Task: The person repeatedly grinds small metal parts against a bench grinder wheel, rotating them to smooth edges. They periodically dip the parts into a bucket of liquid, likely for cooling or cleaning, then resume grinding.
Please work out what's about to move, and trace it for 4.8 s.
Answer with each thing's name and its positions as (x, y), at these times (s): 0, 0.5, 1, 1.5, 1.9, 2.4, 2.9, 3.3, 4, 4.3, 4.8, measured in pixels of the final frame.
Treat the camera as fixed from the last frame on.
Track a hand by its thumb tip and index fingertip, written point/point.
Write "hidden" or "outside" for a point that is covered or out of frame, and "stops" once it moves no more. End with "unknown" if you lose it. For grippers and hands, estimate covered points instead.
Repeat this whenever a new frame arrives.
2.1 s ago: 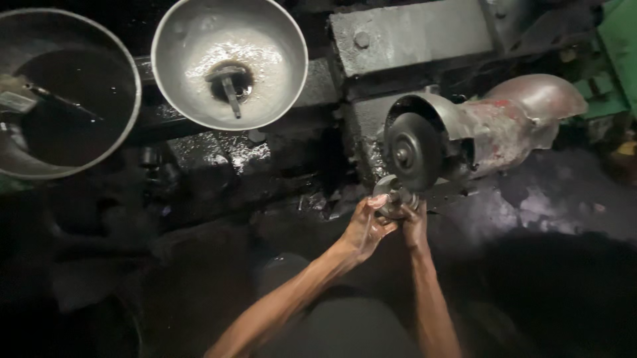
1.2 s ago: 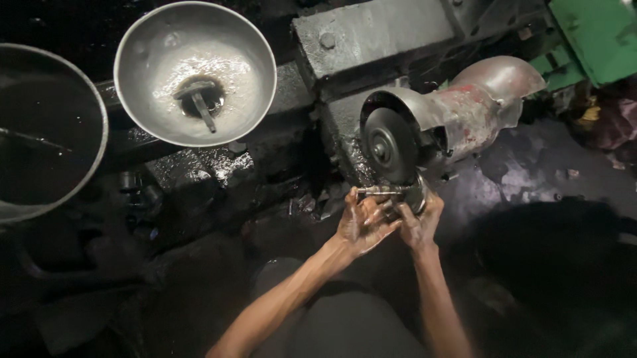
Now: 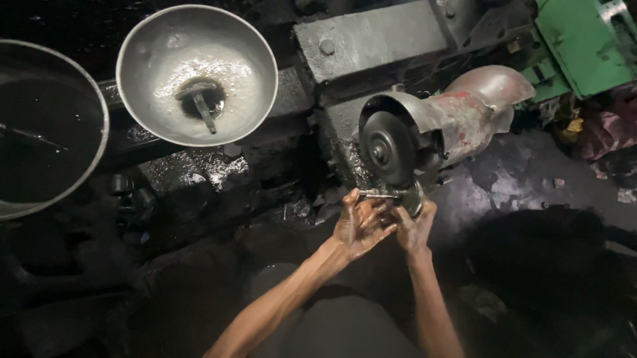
steel crankshaft half with long shaft: (400, 196) (391, 220) (397, 195) (401, 194) (404, 194) (387, 195) (392, 224) (388, 206) (382, 194) (386, 191) (392, 197)
left hand: (352, 185)/(392, 191) (361, 226)/(385, 204) (347, 187)/(389, 197) (352, 185)/(393, 195) (354, 185)/(397, 194) (345, 185)/(387, 203) (383, 231)/(378, 202) (364, 198)/(377, 199) (341, 184)/(385, 193) (350, 169)/(387, 183) (359, 174)/(391, 194)
right hand: (396, 204)/(396, 194) (392, 230)/(403, 221) (394, 201)/(396, 194) (396, 199)/(397, 193) (397, 197)/(403, 188) (386, 203)/(385, 193) (399, 233)/(387, 219) (386, 214)/(389, 193) (381, 203)/(382, 204) (381, 204)/(384, 194) (384, 210)/(385, 204)

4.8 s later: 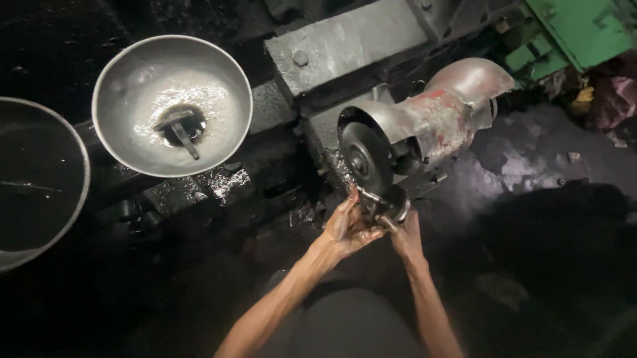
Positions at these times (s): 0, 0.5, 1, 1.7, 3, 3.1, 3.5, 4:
steel crankshaft half with long shaft: (386, 204) (382, 202) (390, 216) (381, 208) (365, 201) (368, 203) (372, 208) (379, 214)
left hand: (349, 184)/(385, 201) (342, 183)/(379, 208) (349, 200)/(379, 208) (348, 191)/(379, 199) (327, 186)/(361, 192) (331, 178)/(367, 188) (334, 188)/(363, 195) (339, 201)/(355, 207)
right hand: (380, 217)/(381, 210) (374, 214)/(375, 207) (385, 226)/(386, 221) (380, 218)/(379, 217) (366, 210)/(371, 213) (367, 211)/(370, 210) (369, 214)/(369, 211) (377, 230)/(382, 226)

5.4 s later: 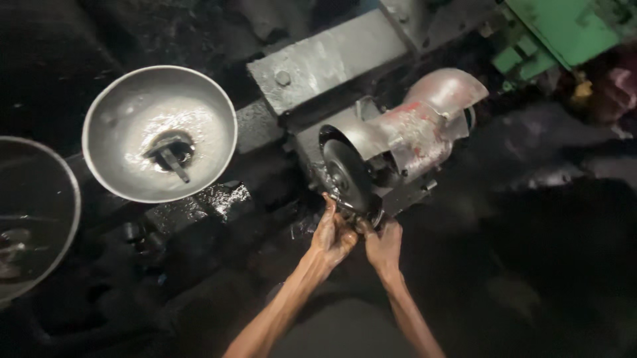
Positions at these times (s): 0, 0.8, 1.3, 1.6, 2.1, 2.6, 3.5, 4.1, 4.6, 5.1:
steel crankshaft half with long shaft: (362, 213) (351, 208) (374, 219) (363, 217) (359, 212) (367, 221) (373, 214) (354, 209) (373, 209) (332, 246)
left hand: (325, 196)/(360, 201) (310, 197)/(352, 196) (335, 208)/(362, 214) (322, 205)/(341, 213) (320, 200)/(354, 201) (321, 208)/(349, 212) (335, 199)/(357, 207) (310, 199)/(349, 201) (335, 198)/(367, 202) (327, 234)/(329, 227)
right hand: (361, 220)/(363, 220) (348, 218)/(348, 212) (369, 230)/(369, 225) (365, 225)/(371, 219) (357, 220)/(358, 215) (366, 233)/(375, 236) (371, 225)/(369, 221) (352, 218)/(352, 217) (370, 221)/(371, 221) (333, 253)/(334, 247)

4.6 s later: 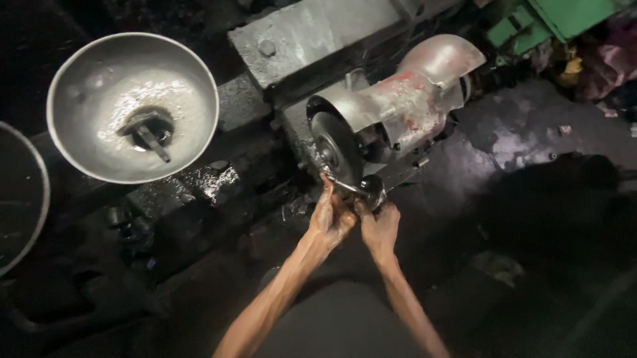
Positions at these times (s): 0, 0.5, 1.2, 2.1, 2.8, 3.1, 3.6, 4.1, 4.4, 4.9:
steel crankshaft half with long shaft: (362, 191) (320, 228) (143, 161) (153, 157) stops
steel crankshaft half with bored hole: outside outside outside outside (3, 185) outside outside outside outside (119, 180)
left hand: (323, 180)/(356, 184) (315, 215)/(317, 208) (141, 153)/(133, 154) outside outside outside outside outside outside (157, 189)/(156, 184)
right hand: (359, 203)/(360, 203) (321, 235)/(322, 230) (291, 234)/(290, 218) (263, 248)/(261, 230) (270, 250)/(266, 234) (275, 249)/(274, 234) (286, 250)/(280, 234) (282, 250)/(278, 235) (284, 252)/(279, 239) (274, 236)/(264, 220)

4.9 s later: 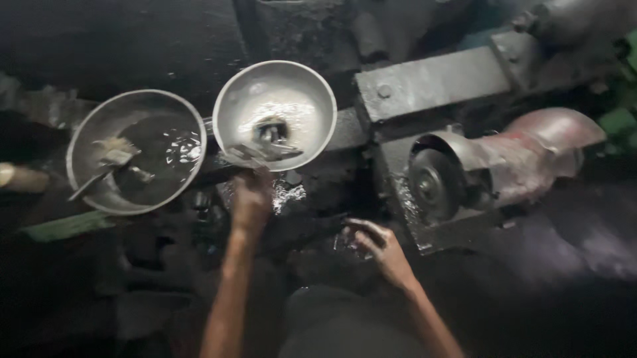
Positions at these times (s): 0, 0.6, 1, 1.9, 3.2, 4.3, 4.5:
steel crankshaft half with bored hole: (249, 159) (422, 247) (430, 235) (429, 231) (427, 226) (412, 234) (423, 247)
left hand: (269, 175)/(268, 171) (404, 261)/(401, 238) (422, 258)/(426, 236) (423, 251)/(427, 230) (427, 250)/(430, 229) (430, 283)/(413, 236) (432, 281)/(417, 235)
right hand: (358, 236)/(349, 222) (411, 262)/(417, 249) (421, 243)/(439, 224) (420, 241)/(431, 227) (423, 239)/(441, 215) (431, 243)/(428, 243) (434, 257)/(429, 251)

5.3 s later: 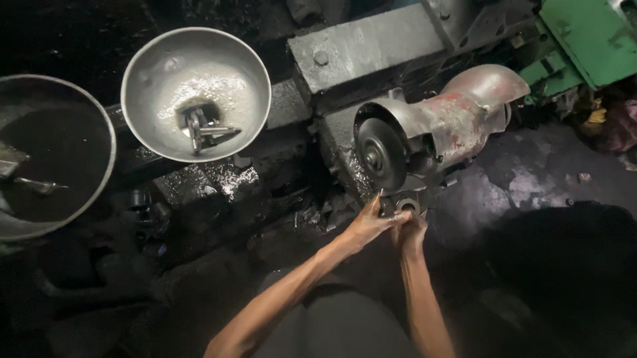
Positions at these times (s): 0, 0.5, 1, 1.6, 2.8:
steel crankshaft half with bored hole: (403, 206) (392, 226) (391, 205) stops
left hand: (406, 220)/(398, 194) (369, 224)/(379, 219) (373, 204)/(376, 205) (371, 196)/(374, 197) (374, 201)/(376, 207)
right hand: (408, 212)/(402, 212) (426, 219)/(417, 209) (381, 216)/(397, 195) (381, 214)/(392, 192) (381, 215)/(398, 190)

